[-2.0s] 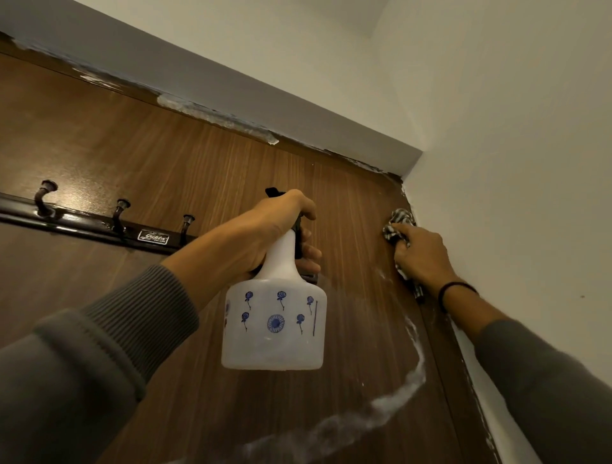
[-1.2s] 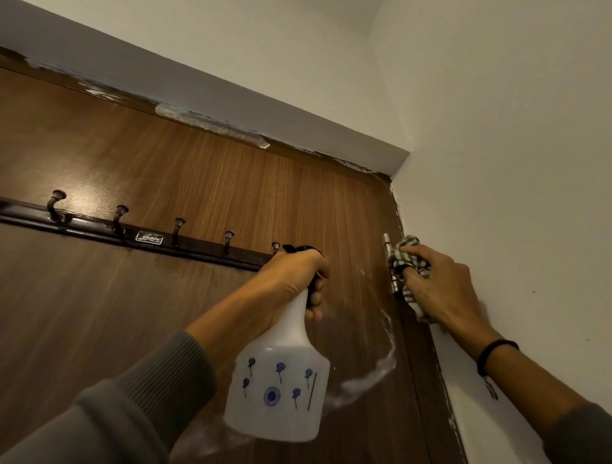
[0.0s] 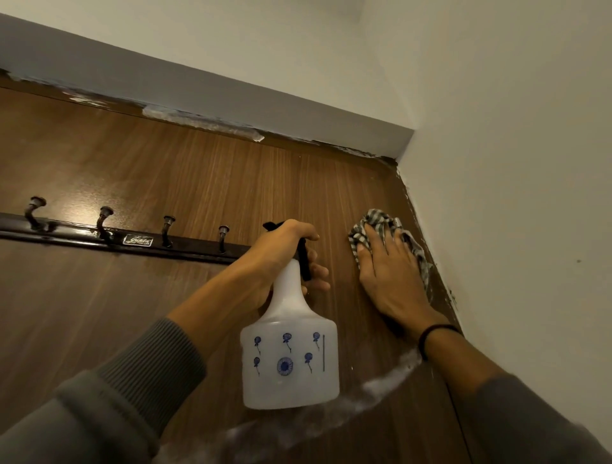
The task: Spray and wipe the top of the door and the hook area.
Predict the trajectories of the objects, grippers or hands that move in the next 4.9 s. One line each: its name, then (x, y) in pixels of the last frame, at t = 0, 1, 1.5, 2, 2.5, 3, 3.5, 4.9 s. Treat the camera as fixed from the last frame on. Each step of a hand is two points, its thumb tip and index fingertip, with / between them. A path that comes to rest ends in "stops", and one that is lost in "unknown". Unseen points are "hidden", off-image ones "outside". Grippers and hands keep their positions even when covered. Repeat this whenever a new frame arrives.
white spray bottle with blue flowers: (289, 330) (286, 330) (287, 326) (284, 326) (230, 387) (128, 459) outside outside
checkered cleaning cloth: (384, 239) (393, 211) (420, 279) (400, 233) (416, 304) (343, 288) (176, 279) outside
left hand: (322, 240)/(319, 262) (323, 242)/(319, 263) (327, 243)/(323, 261) (326, 244)/(323, 264) (297, 271)/(293, 298) (210, 312)/(193, 330) outside outside
right hand: (363, 245)/(369, 221) (397, 225)/(394, 203) (426, 303)/(419, 268) (383, 229)/(386, 210) (405, 300)/(407, 271) (344, 264)/(340, 236) (109, 279)/(168, 247) outside

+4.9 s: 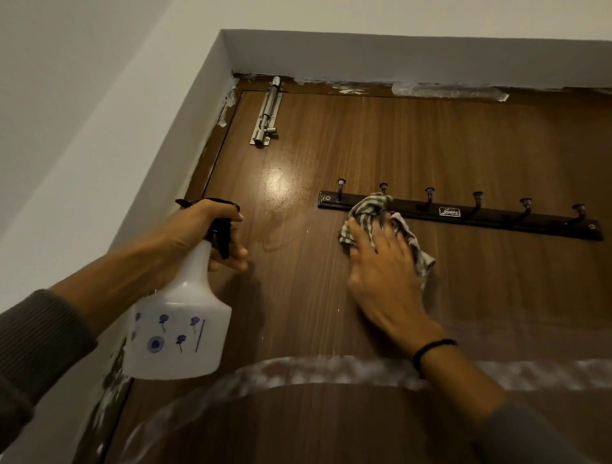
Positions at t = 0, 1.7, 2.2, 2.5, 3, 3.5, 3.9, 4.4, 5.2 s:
white spray bottle with blue flowers: (186, 306) (111, 302) (112, 303) (111, 305) (111, 298) (107, 297) (105, 298) (104, 302) (178, 323)
checkered cleaning cloth: (382, 232) (238, 201) (219, 193) (213, 229) (204, 280) (311, 234) (227, 251) (398, 244) (451, 246)
left hand: (241, 220)/(236, 240) (173, 216)/(165, 239) (175, 211)/(170, 233) (172, 213)/(171, 232) (170, 210)/(167, 235) (168, 215)/(163, 240) (166, 214)/(162, 237) (165, 215)/(160, 238) (242, 234)/(237, 253)
right hand: (359, 245)/(356, 215) (218, 215)/(211, 197) (183, 210)/(182, 186) (164, 257)/(168, 221) (165, 326)/(146, 289) (282, 245)/(285, 216) (195, 278)/(194, 251) (369, 251)/(372, 224) (430, 262)/(415, 238)

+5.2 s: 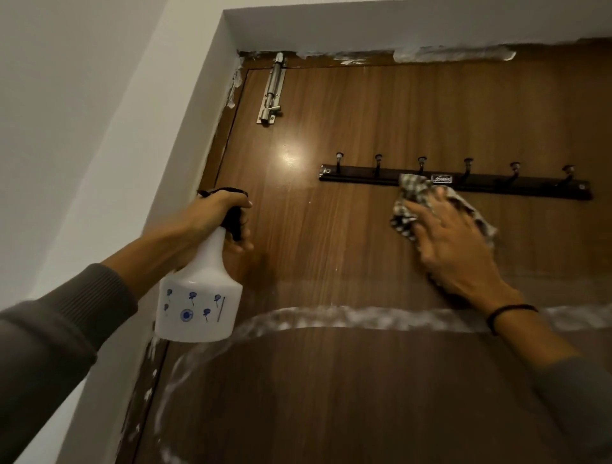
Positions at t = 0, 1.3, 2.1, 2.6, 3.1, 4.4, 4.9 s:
white spray bottle with blue flowers: (204, 279) (376, 319) (330, 290) (309, 284) (287, 278) (343, 298) (403, 300)
checkered cleaning cloth: (438, 210) (431, 206) (416, 191) (383, 203) (361, 211) (463, 208) (483, 201)
left hand: (250, 207)/(247, 223) (414, 244)/(397, 260) (368, 212)/(364, 232) unknown
right hand: (418, 226)/(407, 205) (406, 229)/(395, 200) (387, 209)/(386, 178) (355, 223)/(353, 184) (332, 246)/(324, 206) (426, 221)/(444, 188) (442, 210)/(460, 177)

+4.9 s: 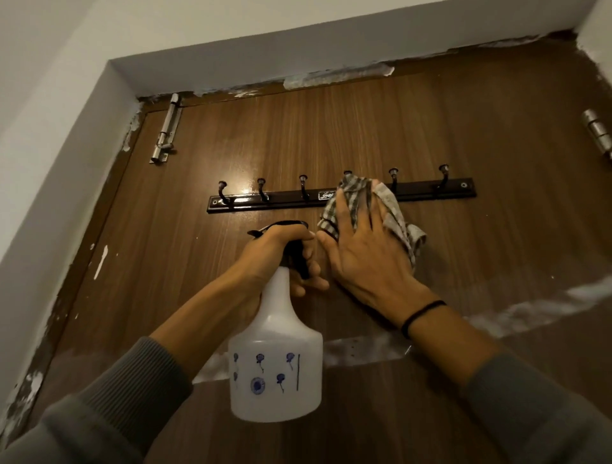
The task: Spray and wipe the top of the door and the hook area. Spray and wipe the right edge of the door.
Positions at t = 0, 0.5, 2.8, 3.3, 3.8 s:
white spray bottle with blue flowers: (276, 338) (290, 345) outside outside outside
checkered cleaning cloth: (368, 212) (386, 215) hidden hidden outside
left hand: (312, 238)/(310, 259) (323, 236)/(323, 258) (592, 319)/(603, 334) outside outside
right hand: (325, 228)/(346, 191) (344, 237)/(354, 206) unknown

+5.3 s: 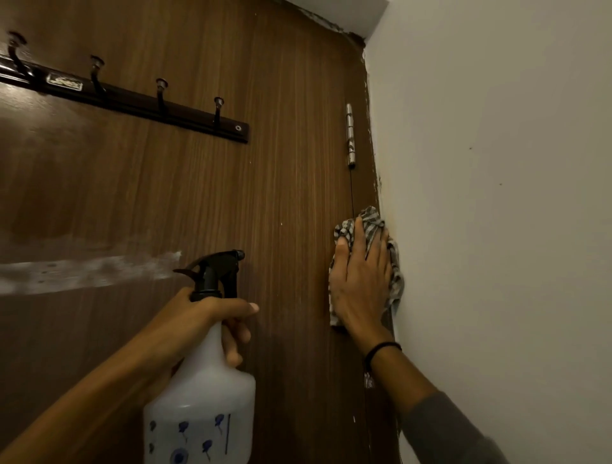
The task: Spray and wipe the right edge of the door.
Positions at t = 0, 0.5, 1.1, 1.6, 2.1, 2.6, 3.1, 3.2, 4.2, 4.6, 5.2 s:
white spray bottle with blue flowers: (204, 383) (207, 385) (212, 388) outside outside outside outside outside (144, 456) (188, 452) (185, 463)
checkered cleaning cloth: hidden (288, 260) (269, 221) (242, 259) (51, 234) (94, 200) outside (84, 280) (361, 280) (375, 359) (366, 282)
left hand: (258, 305)/(244, 312) (258, 313)/(252, 327) (255, 310)/(250, 327) (140, 383)/(116, 408) (7, 379)/outside outside outside outside (230, 369)/(216, 384) (256, 375)/(245, 388) (252, 376)/(248, 386)

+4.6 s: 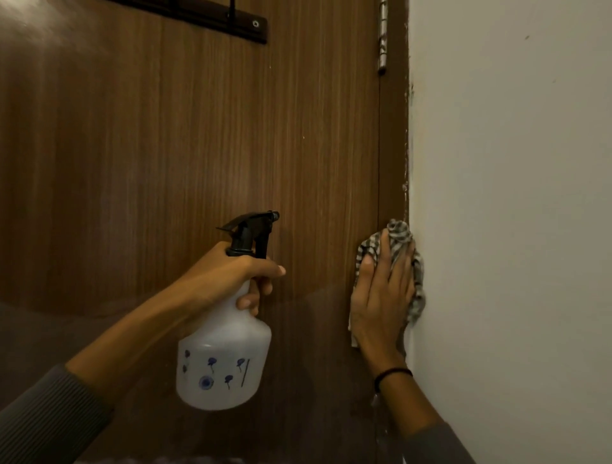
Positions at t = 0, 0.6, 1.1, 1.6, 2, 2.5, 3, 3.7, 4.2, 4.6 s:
white spray bottle with blue flowers: (230, 322) (229, 329) (172, 362) outside outside outside outside hidden hidden hidden
checkered cleaning cloth: (389, 268) (387, 198) (288, 241) (164, 231) (35, 230) outside outside outside outside outside
left hand: (283, 272)/(273, 280) (279, 272)/(276, 279) (240, 298)/(230, 302) (65, 304)/(53, 317) outside outside outside unknown
right hand: (371, 259)/(388, 233) (368, 193)/(382, 167) (260, 259)/(263, 219) (120, 241)/(134, 200) (11, 241)/(12, 187) outside outside outside outside outside

